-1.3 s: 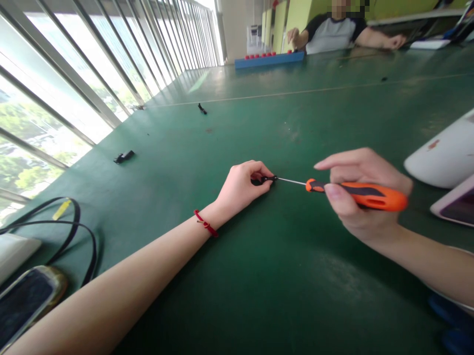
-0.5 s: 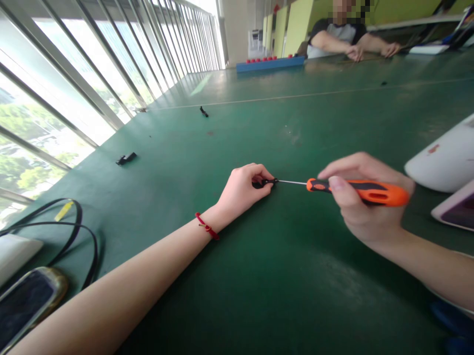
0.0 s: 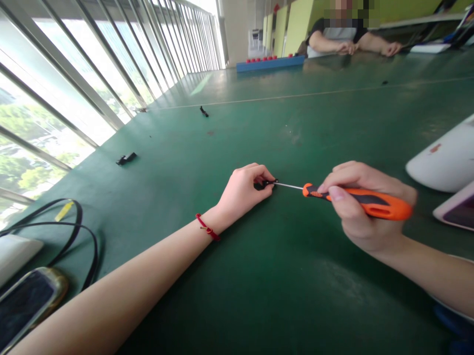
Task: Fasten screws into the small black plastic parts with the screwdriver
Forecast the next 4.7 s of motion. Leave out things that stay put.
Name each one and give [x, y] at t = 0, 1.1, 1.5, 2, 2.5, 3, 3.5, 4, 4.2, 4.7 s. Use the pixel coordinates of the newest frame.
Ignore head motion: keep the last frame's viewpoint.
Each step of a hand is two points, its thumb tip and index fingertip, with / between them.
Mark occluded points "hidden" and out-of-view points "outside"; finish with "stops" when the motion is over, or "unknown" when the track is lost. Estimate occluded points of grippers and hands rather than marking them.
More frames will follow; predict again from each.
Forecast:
orange and black screwdriver: [344, 197] [340, 200] [337, 201] [338, 192] [334, 208] [333, 206] [337, 199] [335, 206] stops
right hand: [328, 188]/[324, 198] [314, 195]/[318, 185] [315, 198]/[324, 183] [315, 204]/[331, 171] [305, 207]/[309, 191] [314, 208]/[322, 189] [313, 208]/[332, 166] [311, 204]/[316, 187] [311, 207]/[323, 175] [310, 203]/[319, 179]

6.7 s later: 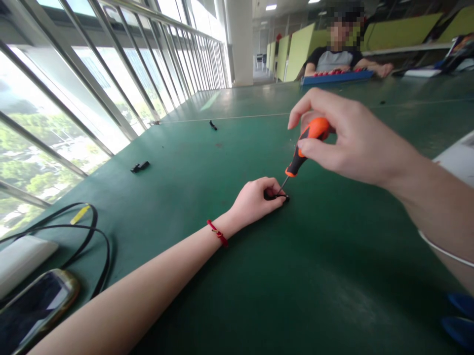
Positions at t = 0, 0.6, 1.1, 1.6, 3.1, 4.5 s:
orange and black screwdriver: [302, 153] [301, 152] [303, 154] [304, 154] [319, 150] [318, 151]
right hand: [290, 145]/[293, 140] [290, 149]/[293, 140] [288, 151]/[294, 145] [285, 148]/[299, 153] [312, 127]/[319, 141] [310, 127]/[316, 143]

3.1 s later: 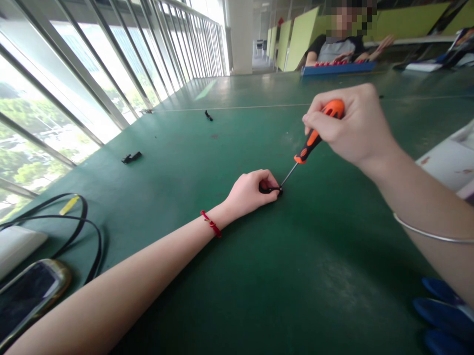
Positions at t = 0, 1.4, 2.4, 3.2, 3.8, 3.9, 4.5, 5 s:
right hand: [306, 119]/[312, 134] [304, 119]/[309, 136] [308, 121]/[300, 121] [307, 133]/[306, 124] [304, 130]/[308, 127] [304, 123]/[316, 134] [304, 134]/[316, 134] [307, 135]/[310, 127]

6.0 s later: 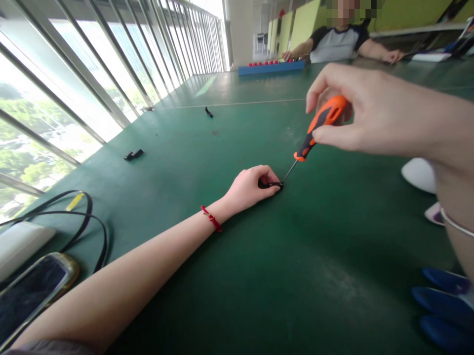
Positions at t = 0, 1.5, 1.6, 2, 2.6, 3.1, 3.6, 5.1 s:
orange and black screwdriver: [313, 137] hidden [347, 190] [348, 197] [340, 204] [338, 195] [336, 205] [337, 199]

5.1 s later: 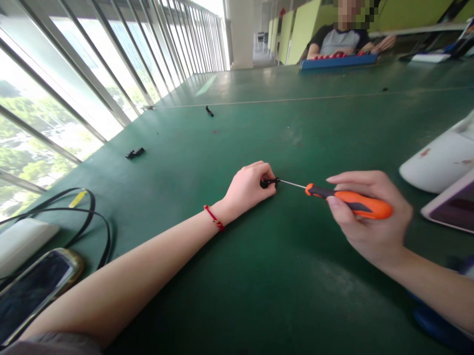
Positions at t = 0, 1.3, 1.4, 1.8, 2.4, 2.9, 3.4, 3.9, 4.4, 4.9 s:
right hand: [326, 202]/[333, 184] [322, 200]/[324, 184] [324, 203]/[335, 176] [325, 203]/[341, 171] [326, 199]/[329, 183] [324, 203]/[334, 174] [322, 202]/[324, 183] [324, 203]/[330, 181] [322, 206]/[333, 174] [324, 202]/[329, 177]

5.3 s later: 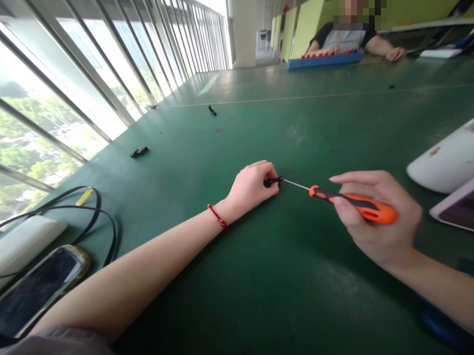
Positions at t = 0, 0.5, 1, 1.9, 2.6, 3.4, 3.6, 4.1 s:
orange and black screwdriver: [340, 198] [343, 188] [341, 201] [341, 192] [341, 198] [341, 194] [341, 199] [340, 198]
right hand: [330, 201]/[335, 181] [333, 203]/[354, 165] [329, 201]/[332, 183] [331, 201]/[342, 175] [331, 201]/[335, 181] [329, 205]/[342, 173] [330, 201]/[332, 182] [329, 205]/[344, 170]

